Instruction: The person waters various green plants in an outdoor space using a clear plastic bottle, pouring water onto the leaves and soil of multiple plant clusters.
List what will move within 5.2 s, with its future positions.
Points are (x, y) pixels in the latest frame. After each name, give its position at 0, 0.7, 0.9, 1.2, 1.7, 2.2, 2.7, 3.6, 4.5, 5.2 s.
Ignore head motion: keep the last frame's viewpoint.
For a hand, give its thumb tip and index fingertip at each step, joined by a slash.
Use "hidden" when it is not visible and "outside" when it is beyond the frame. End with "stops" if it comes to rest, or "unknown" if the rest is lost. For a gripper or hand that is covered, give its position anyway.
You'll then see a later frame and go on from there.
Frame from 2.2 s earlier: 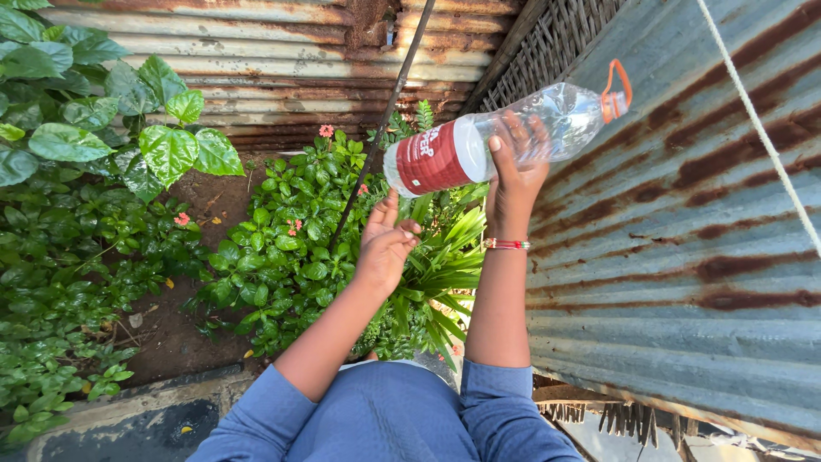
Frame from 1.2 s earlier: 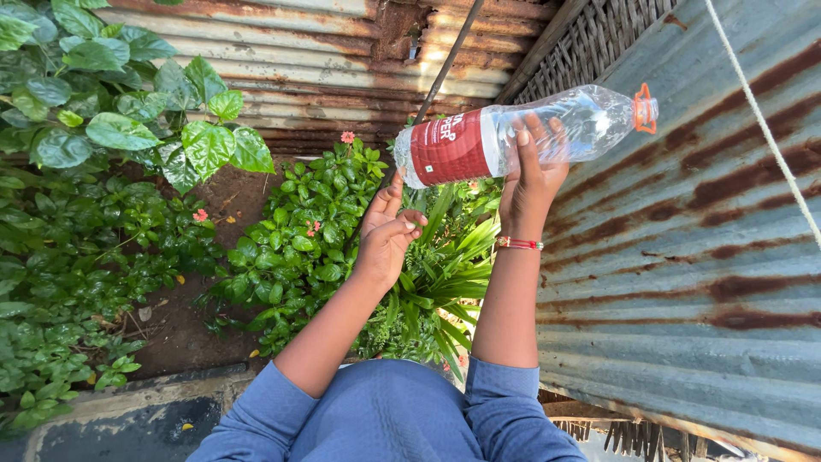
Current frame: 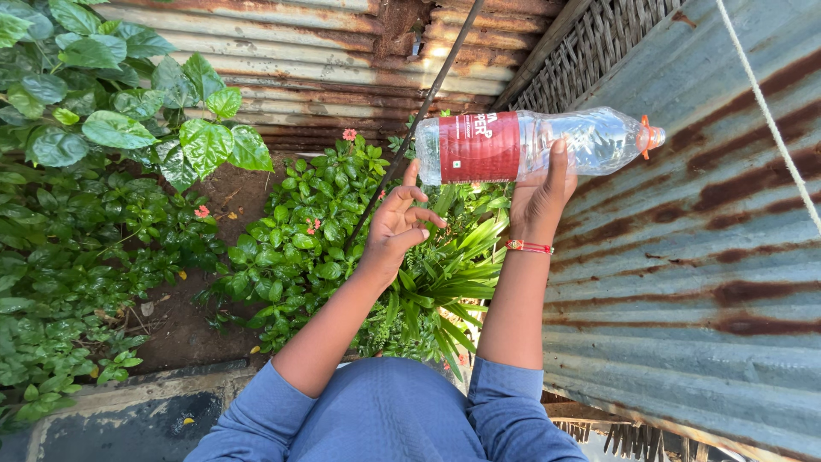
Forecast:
clear plastic bottle with red label: (534, 145) (542, 144) (542, 146) (545, 144) (552, 144) (527, 112) (505, 112) (448, 98) (435, 88) (466, 98)
left hand: (423, 234)/(422, 204) (429, 230)/(428, 201) (429, 228)/(426, 199) (427, 225)/(420, 184) (428, 226)/(420, 167) (429, 233)/(425, 185) (426, 235)/(423, 188) (363, 258)/(368, 198) (323, 264)/(333, 227) (320, 246)/(333, 215)
right hand: (563, 145)/(562, 125) (569, 149)/(566, 124) (565, 158)/(565, 119) (561, 166)/(574, 117) (561, 170)/(580, 116) (486, 150)/(563, 84) (451, 170)/(542, 84) (391, 172)/(473, 106) (373, 160)/(445, 108) (399, 158)/(456, 110)

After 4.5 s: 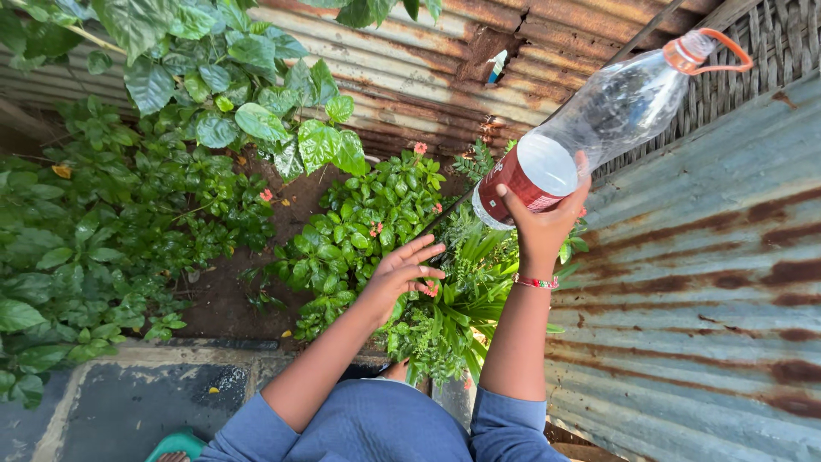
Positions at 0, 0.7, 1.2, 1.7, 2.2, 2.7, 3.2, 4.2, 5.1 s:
clear plastic bottle with red label: (577, 136) (607, 152) (611, 165) (604, 159) (593, 156) (591, 155) (581, 148) (552, 141) (549, 150)
left hand: (421, 269)/(431, 237) (423, 253)/(435, 226) (392, 248)/(402, 220) (390, 249)/(401, 221) (424, 261)/(439, 233) (439, 259)/(455, 233) (426, 252)/(440, 225) (442, 271)/(443, 222) (429, 272)/(441, 227)
right hand: (501, 187)/(578, 154) (533, 191)/(586, 158) (540, 185)/(609, 168) (523, 192)/(610, 164) (515, 194)/(605, 161) (514, 194)/(603, 157) (505, 191)/(594, 153) (478, 195)/(565, 146) (475, 199)/(563, 156)

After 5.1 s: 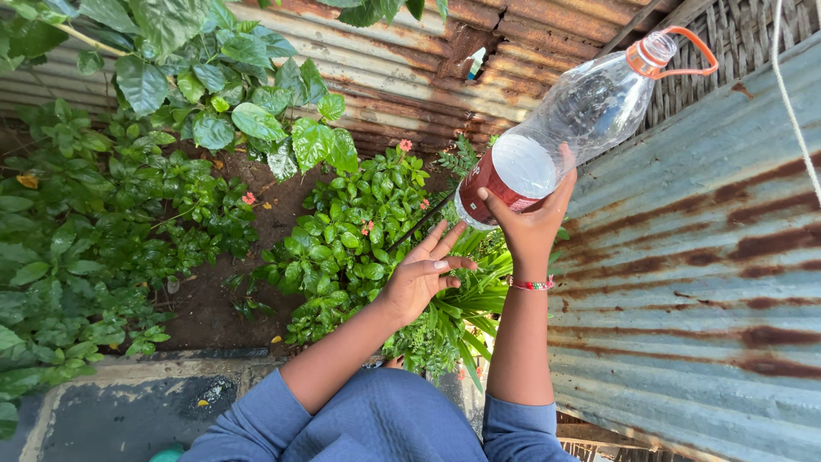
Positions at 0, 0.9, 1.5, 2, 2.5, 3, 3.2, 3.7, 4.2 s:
clear plastic bottle with red label: (549, 140) (540, 146) (541, 145) (537, 139) (536, 141) (536, 138) (532, 138) (523, 131) (521, 129)
left hand: (440, 263)/(444, 220) (418, 257)/(445, 222) (413, 256)/(445, 220) (418, 259)/(447, 218) (418, 258)/(447, 221) (415, 255)/(446, 221) (414, 255)/(444, 220) (408, 254)/(440, 218) (405, 254)/(438, 218)
right hand: (480, 191)/(562, 146) (469, 194)/(552, 151) (467, 190)/(553, 150) (463, 188)/(548, 145) (463, 192)/(547, 146) (463, 190)/(550, 147) (458, 191)/(550, 145) (450, 185)/(546, 143) (448, 186)/(540, 142)

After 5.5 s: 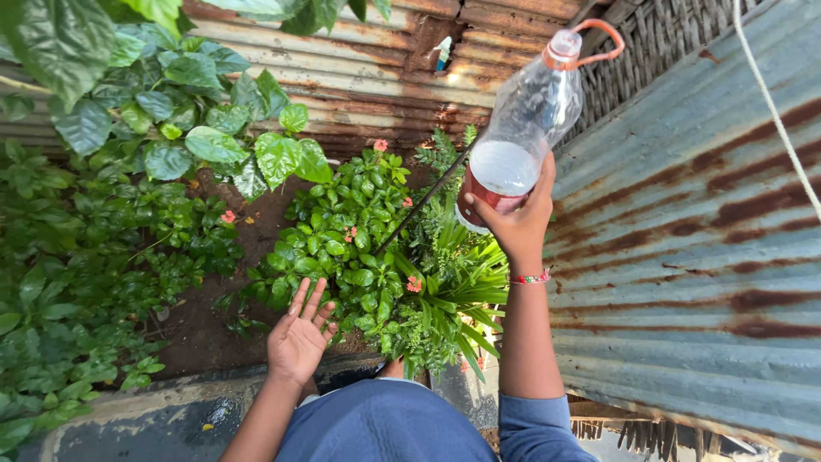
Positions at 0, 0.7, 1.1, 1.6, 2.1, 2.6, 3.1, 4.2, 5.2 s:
clear plastic bottle with red label: (517, 141) (487, 219) (485, 254) (487, 282) (475, 260) (476, 255) (462, 237) stops
left hand: (295, 308)/(309, 278) (297, 317)/(309, 288) (288, 324)/(301, 296) (286, 328)/(297, 302) (417, 252)/(416, 241) (480, 248)/(476, 247) (457, 227)/(456, 230) (449, 226)/(456, 231) (439, 229)/(448, 233)
right hand: (469, 196)/(544, 145) (468, 253)/(512, 211) (470, 288)/(504, 250) (478, 310)/(506, 273) (466, 295)/(497, 256) (473, 297)/(501, 236) (493, 273)/(513, 253) (501, 268)/(519, 259) (496, 267)/(520, 255)

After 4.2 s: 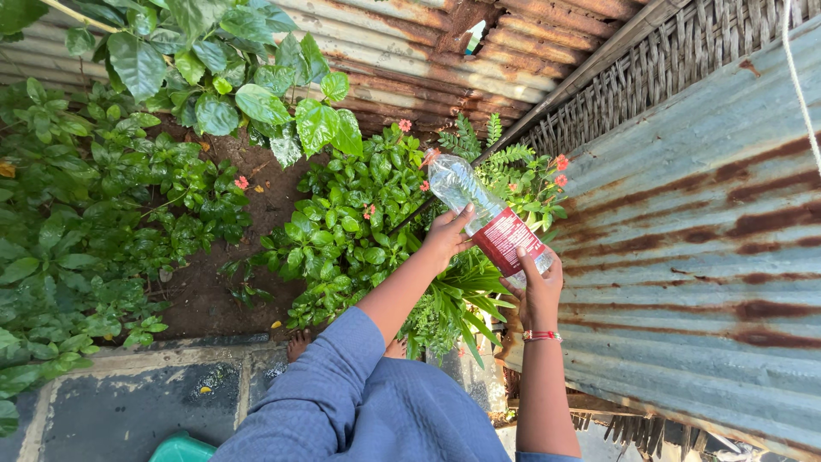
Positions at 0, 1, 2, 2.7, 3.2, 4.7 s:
left hand: (470, 207)/(474, 213) (459, 209)/(465, 215) (455, 207)/(459, 213) (384, 175)/(394, 177) (391, 177)/(394, 173) (357, 181)/(366, 182)
right hand: (522, 250)/(537, 245) (517, 249)/(539, 240) (516, 247)/(538, 236) (535, 246)/(557, 233) (529, 242)/(553, 225) (525, 243)/(546, 222)

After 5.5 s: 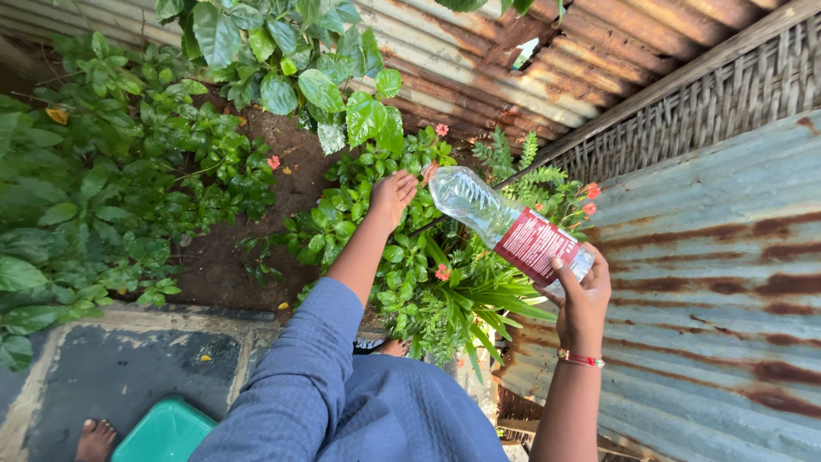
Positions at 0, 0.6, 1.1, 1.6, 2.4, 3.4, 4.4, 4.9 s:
clear plastic bottle with red label: (505, 225) (497, 226) (506, 227) (509, 225) (516, 228) (529, 235) (527, 243) (550, 249)
left hand: (396, 172)/(405, 169) (386, 172)/(398, 171) (389, 171)/(399, 171) (388, 168)/(399, 167) (384, 162)/(399, 167) (387, 162)/(397, 172) (362, 181)/(377, 199) (355, 177)/(366, 192)
right hand: (558, 261)/(582, 244) (550, 262)/(575, 243) (554, 264)/(590, 242) (560, 268)/(597, 243) (570, 275)/(615, 240) (580, 284)/(638, 244) (535, 271)/(580, 237) (544, 272)/(582, 246)

